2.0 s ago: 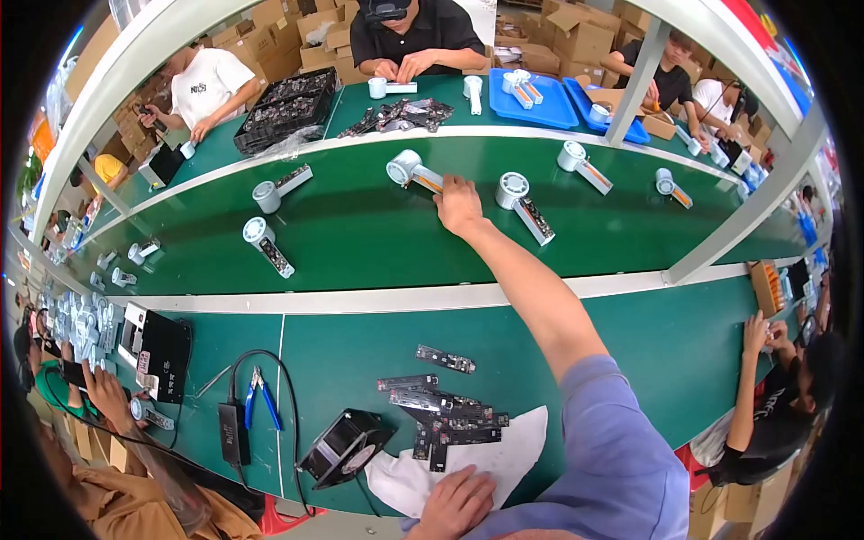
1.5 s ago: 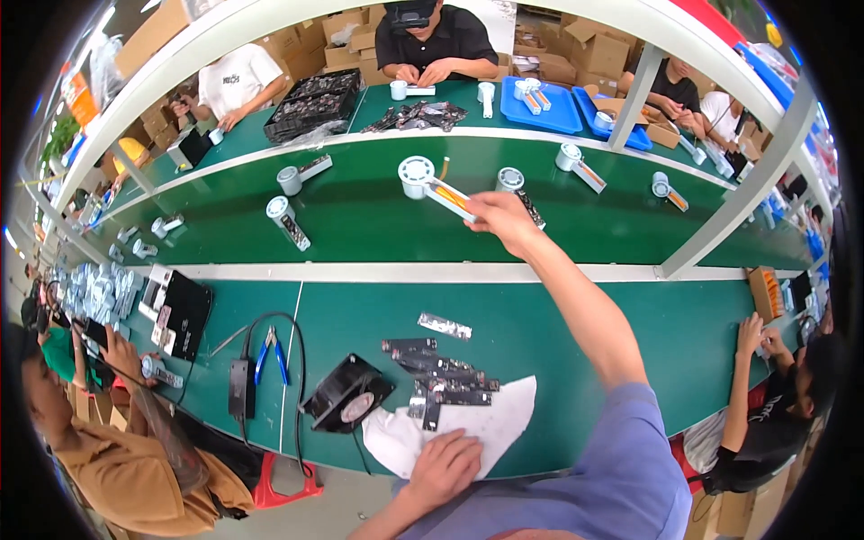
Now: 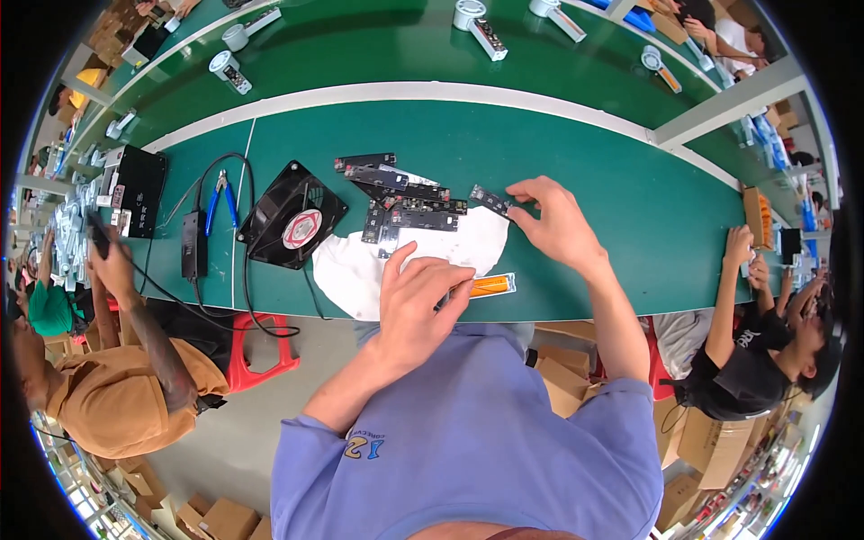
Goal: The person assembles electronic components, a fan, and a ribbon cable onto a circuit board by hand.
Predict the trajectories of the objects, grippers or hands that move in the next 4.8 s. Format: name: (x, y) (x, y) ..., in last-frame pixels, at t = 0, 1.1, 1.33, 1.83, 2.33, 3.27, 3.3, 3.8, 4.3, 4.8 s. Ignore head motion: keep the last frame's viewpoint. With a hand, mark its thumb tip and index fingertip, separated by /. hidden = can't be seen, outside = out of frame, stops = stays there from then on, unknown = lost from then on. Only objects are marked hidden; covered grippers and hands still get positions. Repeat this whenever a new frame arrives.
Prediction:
narrow black circuit board: (493, 202) (491, 271) (489, 273) (489, 275) (490, 278) (498, 286) (497, 286) (505, 279) (519, 264) (507, 271)
left hand: (465, 287)/(468, 273) (462, 281)/(464, 272) (463, 278)/(462, 272) (464, 280)/(464, 275) (465, 280)/(467, 275) (470, 286)/(470, 276) (469, 287)/(469, 276) (472, 284)/(472, 274) (456, 305)/(464, 292) (484, 292)/(477, 285)
right hand: (509, 216)/(507, 199) (493, 279)/(481, 259) (491, 282)/(477, 262) (489, 284)/(480, 261) (488, 289)/(482, 265) (481, 283)/(484, 266) (480, 283)/(482, 267) (486, 278)/(486, 268) (503, 265)/(503, 254) (496, 279)/(495, 259)

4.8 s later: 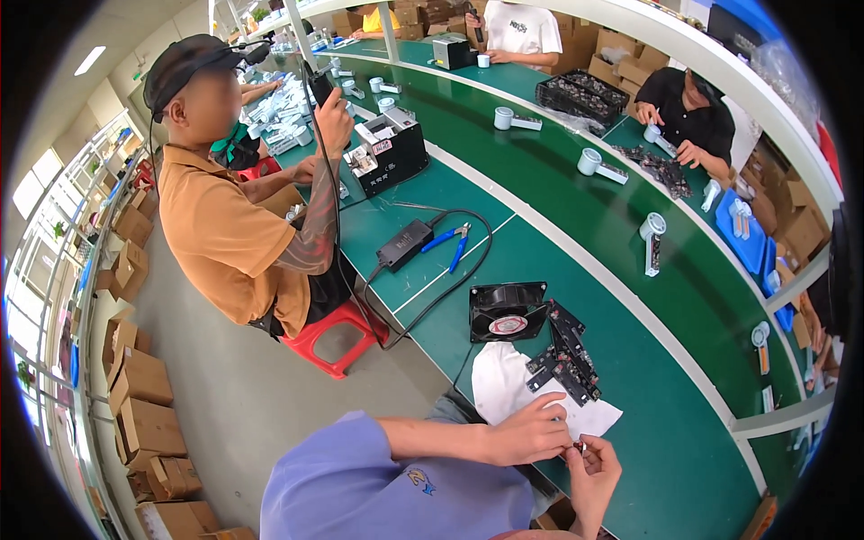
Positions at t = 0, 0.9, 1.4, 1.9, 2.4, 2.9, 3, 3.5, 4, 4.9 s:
left hand: (562, 452)/(563, 444) (550, 440)/(558, 438) (552, 440)/(558, 436) (552, 440)/(559, 436) (553, 440)/(560, 437) (551, 441)/(562, 436) (551, 441)/(562, 435) (551, 440)/(560, 438) (553, 438)/(564, 431) (534, 439)/(548, 435)

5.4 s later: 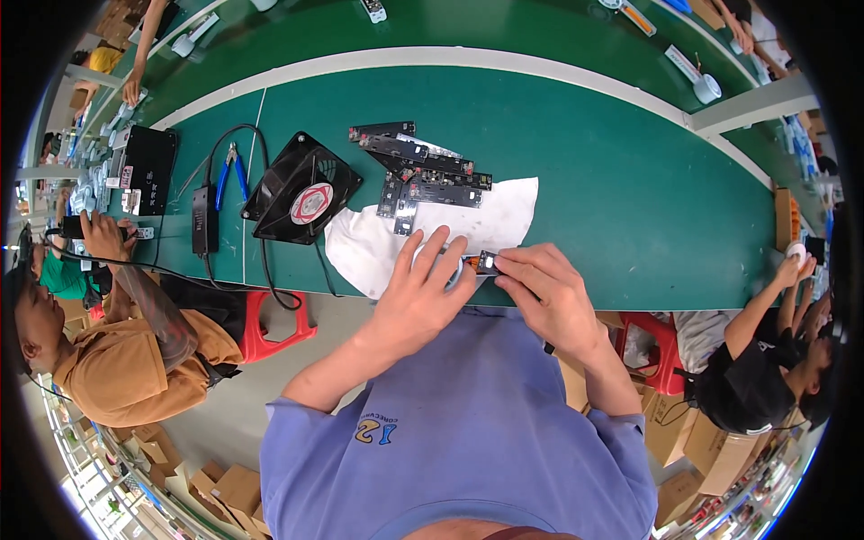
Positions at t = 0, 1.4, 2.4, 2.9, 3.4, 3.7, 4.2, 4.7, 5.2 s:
light blue handheld fan housing with orange battery: (467, 265) (465, 264) outside outside stops
narrow black circuit board: hidden (486, 266) (480, 12) (438, 2) stops
light blue handheld fan housing with orange battery: (695, 77) (695, 77) (695, 77) (695, 77) (711, 54) (776, 114) (488, 267) stops
left hand: (455, 289)/(465, 272) (461, 282)/(468, 258) (477, 287)/(481, 271) (471, 288)/(474, 272) (456, 300)/(463, 278) (487, 285)/(469, 234) (453, 273)/(444, 230) (473, 292)/(482, 273) (480, 283)/(489, 280)

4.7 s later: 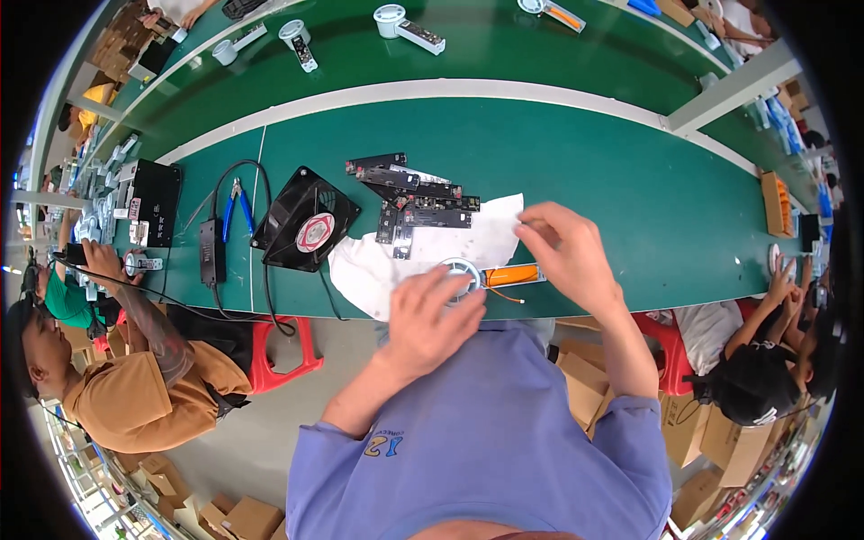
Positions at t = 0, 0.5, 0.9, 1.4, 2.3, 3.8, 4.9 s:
narrow black circuit board: (443, 202) (457, 207) (576, 210) (571, 235) (535, 279) (527, 283) (521, 284)
left hand: (471, 309)/(477, 290) (477, 300)/(484, 296) (479, 284)/(479, 278) (483, 284)/(484, 274) (490, 274)/(496, 267) (493, 279)/(502, 268) (493, 280)/(498, 271)
right hand: (519, 229)/(524, 212) (488, 211)/(479, 194) (590, 211)/(590, 198) (562, 221)/(563, 205) (516, 280)/(513, 258) (511, 280)/(512, 263) (507, 279)/(509, 267)

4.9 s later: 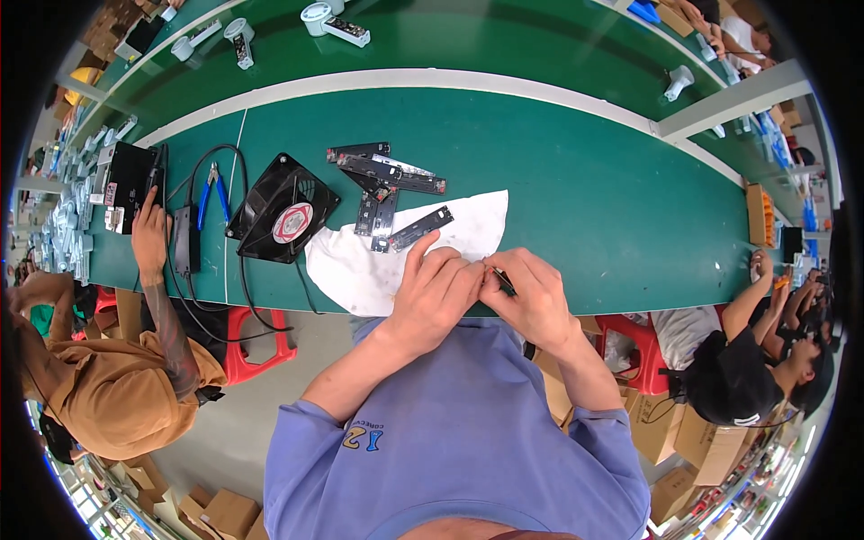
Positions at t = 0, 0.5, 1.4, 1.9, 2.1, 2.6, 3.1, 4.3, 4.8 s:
narrow black circuit board: (504, 281) (507, 256) (497, 272) stops
right hand: (488, 275)/(491, 263) (497, 259)/(493, 245) (494, 281)/(491, 263) unknown

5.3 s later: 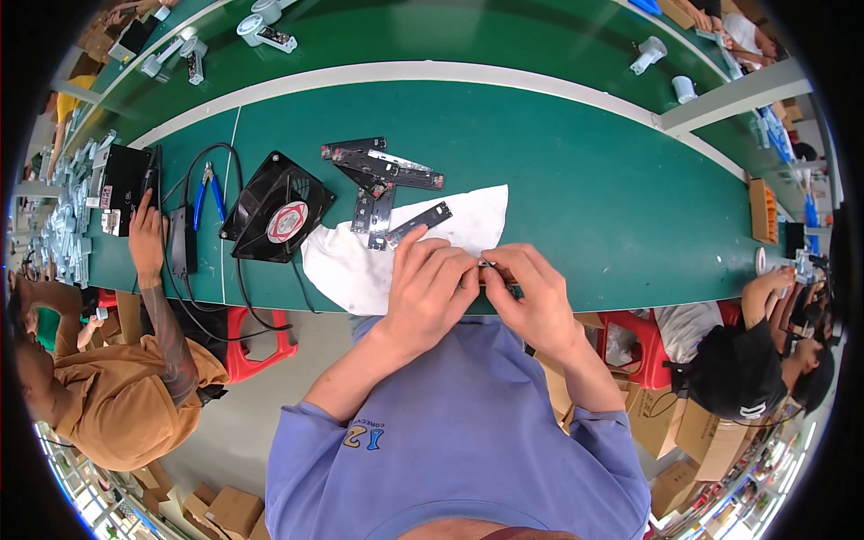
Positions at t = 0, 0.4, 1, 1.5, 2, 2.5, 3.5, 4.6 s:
light blue handheld fan housing with orange battery: (478, 277) (476, 276) (473, 274) (468, 271) (460, 270) (455, 270) (459, 264) (477, 145)
narrow black circuit board: (494, 267) (502, 278) (515, 279) (505, 280) (505, 280) (476, 273) (473, 270) (504, 158)
left hand: (467, 269)/(473, 262) (472, 272)/(474, 266) (467, 281)/(467, 271) (463, 280)/(469, 266) (448, 292)/(456, 276) (449, 287)/(458, 270) (457, 287)/(462, 267) (449, 292)/(464, 285)
right hand: (488, 275)/(487, 255) (487, 274)/(491, 256) (498, 281)/(498, 255) (497, 286)/(494, 263) (498, 288)/(495, 261) (486, 289)/(478, 265) (476, 283)/(471, 263) (523, 181)/(519, 153)

